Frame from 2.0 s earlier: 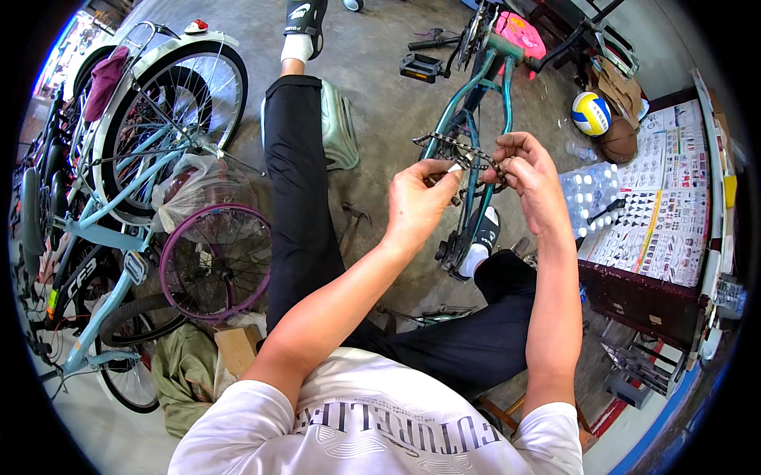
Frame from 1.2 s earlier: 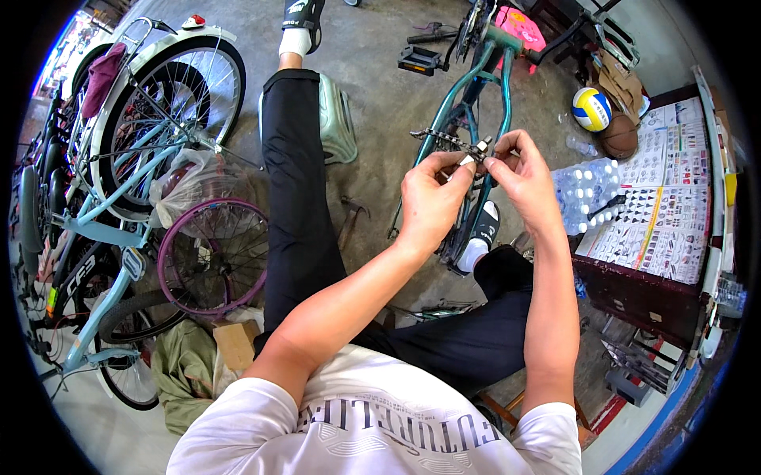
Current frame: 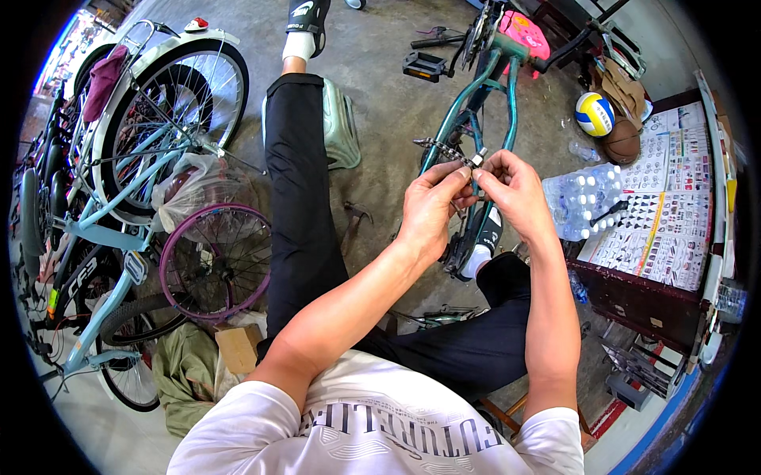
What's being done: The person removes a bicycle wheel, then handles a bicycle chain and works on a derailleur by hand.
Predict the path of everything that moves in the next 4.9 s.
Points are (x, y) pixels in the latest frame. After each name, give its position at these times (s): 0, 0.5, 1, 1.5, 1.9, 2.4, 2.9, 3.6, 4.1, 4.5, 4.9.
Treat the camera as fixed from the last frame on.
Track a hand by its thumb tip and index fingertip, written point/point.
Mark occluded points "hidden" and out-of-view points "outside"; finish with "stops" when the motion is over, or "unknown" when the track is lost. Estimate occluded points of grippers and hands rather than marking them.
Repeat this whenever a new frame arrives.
right hand: (478, 173)/(484, 176) (478, 174)/(483, 177) (478, 174)/(484, 179) (476, 169)/(481, 176) (473, 169)/(479, 176) (490, 147)/(488, 150) (480, 154)/(482, 161) (476, 146)/(484, 162) (479, 148)/(489, 162) (477, 150)/(490, 165) (473, 149)/(483, 164)

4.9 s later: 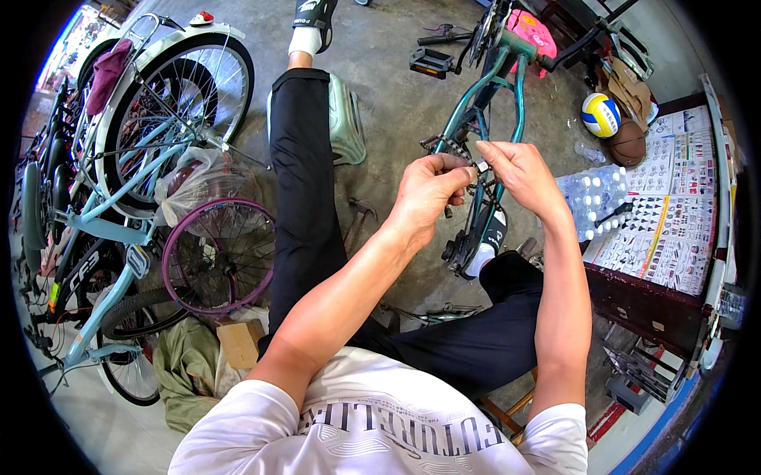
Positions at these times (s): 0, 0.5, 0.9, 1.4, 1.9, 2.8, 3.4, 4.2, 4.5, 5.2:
silver chain breaker tool: (479, 169) (479, 165) (479, 155) (489, 137) (491, 138) (498, 137) (491, 130) (493, 133) (496, 131) (499, 125)
bicycle chain: (455, 147) (457, 146) (462, 142) (476, 124) (473, 122) (484, 124) (476, 116) (476, 119) (485, 117) (486, 114)
left hand: (472, 171)/(469, 172) (471, 167)/(469, 170) (463, 146)/(466, 153) (462, 132)/(467, 131) (466, 183)/(470, 162) (456, 193)/(473, 157) (423, 116)/(455, 170) (463, 132)/(476, 165) (479, 154)/(476, 129) (485, 172)/(478, 175)
right hand: (480, 147)/(490, 162) (486, 145)/(491, 154) (486, 163)/(481, 146) (481, 150)/(492, 125) (483, 148)/(493, 127) (490, 149)/(497, 128) (488, 137)/(494, 119) (522, 116)/(507, 115) (524, 111)/(507, 112) (526, 107)/(511, 109)

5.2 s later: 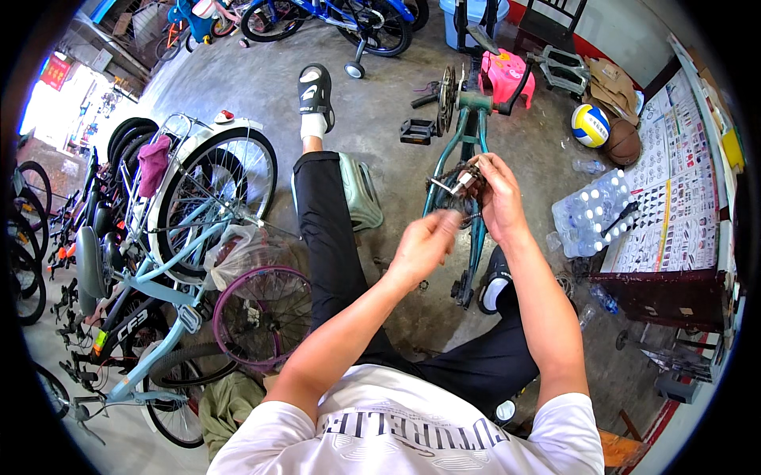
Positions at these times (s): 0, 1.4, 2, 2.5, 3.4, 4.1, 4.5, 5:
left hand: (458, 220)/(460, 222) (463, 218)/(450, 182) (454, 192)/(441, 186) (450, 188)/(443, 185) (429, 186)/(448, 207) (459, 193)/(449, 192) (456, 197)/(451, 180) (437, 183)/(462, 203)
right hand: (483, 158)/(473, 163) (483, 158)/(472, 162) (463, 176)/(464, 165) (462, 175)/(464, 163) (462, 178)/(465, 164) (463, 178)/(464, 162) (473, 171)/(471, 159) (469, 175)/(466, 160)

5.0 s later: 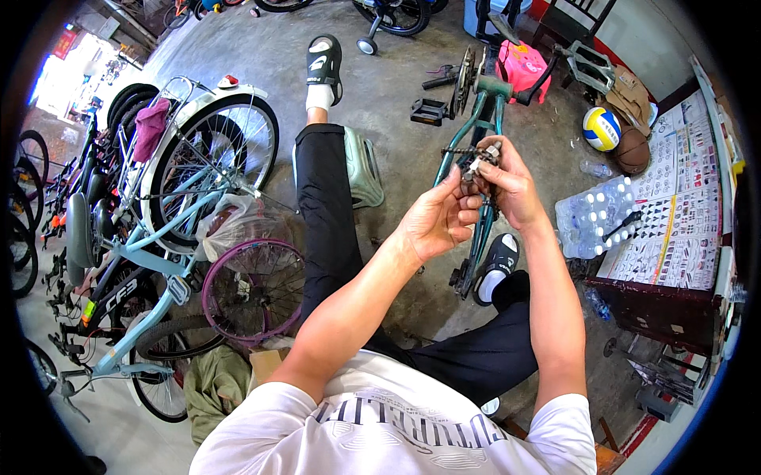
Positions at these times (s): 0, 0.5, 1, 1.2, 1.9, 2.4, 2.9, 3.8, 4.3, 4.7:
silver chain breaker tool: (480, 163) (489, 159) (491, 154) (494, 150) (480, 160) (480, 158) (484, 160) (481, 163) (482, 162) (490, 158)
bicycle chain: (466, 151) (469, 152) (478, 148) (474, 211) (466, 150) (466, 150) (468, 150) (463, 156) (472, 151) (471, 150)
left hand: (449, 165)/(473, 189) (463, 171)/(465, 181) (477, 173)/(463, 162) (473, 180)/(476, 171) (469, 180)/(475, 191) (459, 182)/(458, 175) (435, 167)/(452, 176) (474, 184)/(454, 179) (471, 182)/(452, 168) (449, 171)/(473, 196)

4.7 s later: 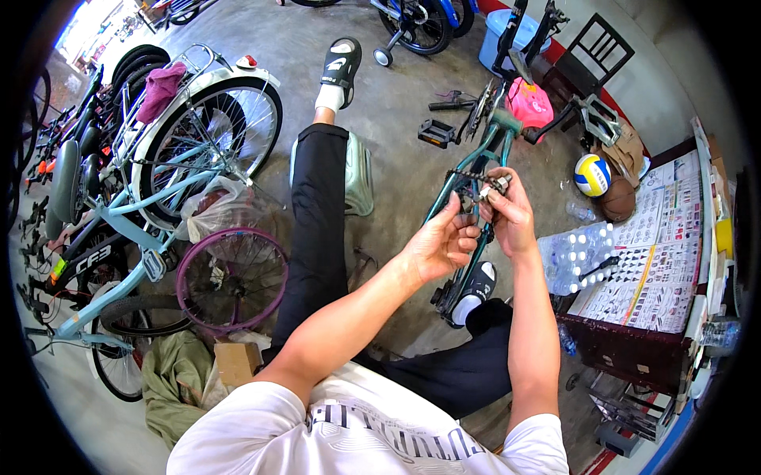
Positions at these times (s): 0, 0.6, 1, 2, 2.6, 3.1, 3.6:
left hand: (453, 194)/(471, 220) (471, 198)/(463, 193) (474, 219)/(479, 208) (465, 188)/(467, 206) (477, 208)/(466, 206) (449, 193)/(468, 222) (478, 204)/(477, 210)

